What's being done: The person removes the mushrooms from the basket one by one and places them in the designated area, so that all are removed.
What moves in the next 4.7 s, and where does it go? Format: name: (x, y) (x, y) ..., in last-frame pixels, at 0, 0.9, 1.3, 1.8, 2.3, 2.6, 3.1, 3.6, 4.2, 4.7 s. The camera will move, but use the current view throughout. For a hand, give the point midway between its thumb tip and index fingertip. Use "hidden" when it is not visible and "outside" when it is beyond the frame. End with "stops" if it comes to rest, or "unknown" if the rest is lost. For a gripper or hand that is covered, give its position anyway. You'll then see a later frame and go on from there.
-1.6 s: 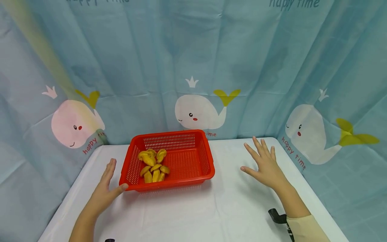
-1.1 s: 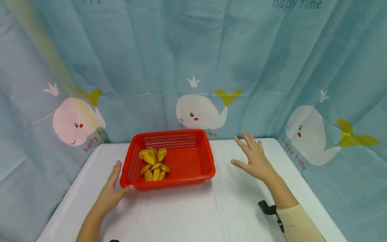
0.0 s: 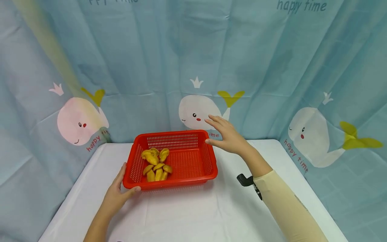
yellow mushroom: (164, 155) (164, 155) (164, 155) (164, 155) (164, 155) (164, 155) (163, 155) (163, 155) (164, 146) (165, 142)
right hand: (201, 131) (174, 125) (164, 129) (161, 137) (160, 144) (159, 147) (158, 150) (160, 152) (160, 142) (160, 136)

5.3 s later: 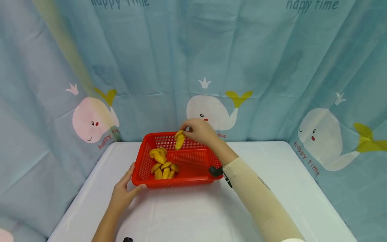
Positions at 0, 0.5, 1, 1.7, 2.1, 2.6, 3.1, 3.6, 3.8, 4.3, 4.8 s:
yellow mushroom: (180, 140) (193, 139) (210, 141) (227, 146) (230, 150) (232, 152) (230, 153) (230, 156) (231, 158) stops
right hand: (177, 132) (192, 132) (209, 133) (226, 139) (229, 143) (230, 147) (229, 148) (228, 151) (230, 152) (233, 154) (234, 153)

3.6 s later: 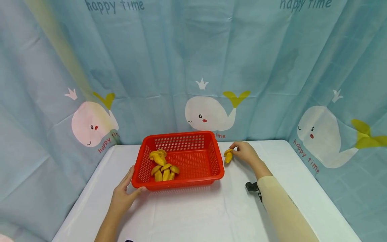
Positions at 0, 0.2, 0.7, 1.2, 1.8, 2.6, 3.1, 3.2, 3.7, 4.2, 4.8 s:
right hand: (228, 151) (229, 152) (232, 154) (233, 153) (229, 146) (206, 130) (189, 130) (185, 131) (168, 130) (157, 136) (150, 142)

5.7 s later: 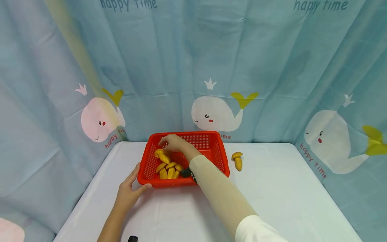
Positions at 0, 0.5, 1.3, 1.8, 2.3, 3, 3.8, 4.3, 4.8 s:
yellow mushroom: (163, 156) (162, 156) (163, 156) (162, 149) (167, 146) (178, 152) (197, 157) (211, 163) (220, 167)
right hand: (156, 149) (157, 151) (156, 151) (156, 143) (161, 140) (173, 144) (194, 149) (207, 155) (217, 160)

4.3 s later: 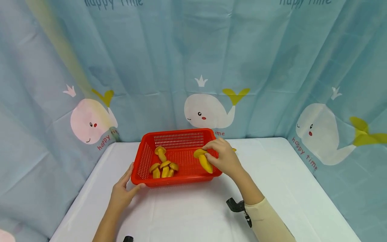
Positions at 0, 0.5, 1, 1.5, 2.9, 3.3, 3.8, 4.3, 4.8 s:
yellow mushroom: (203, 160) (212, 164) (220, 164) (233, 156) (248, 149) (248, 151) (248, 152) stops
right hand: (199, 153) (209, 158) (218, 156) (232, 150) (248, 144) (247, 144) (247, 146) stops

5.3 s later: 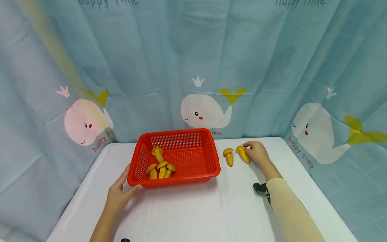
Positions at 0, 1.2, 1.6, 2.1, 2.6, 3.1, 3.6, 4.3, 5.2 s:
right hand: (242, 148) (222, 135) (204, 125) (178, 120) (167, 122) (157, 131) (150, 140) (152, 149) (153, 151)

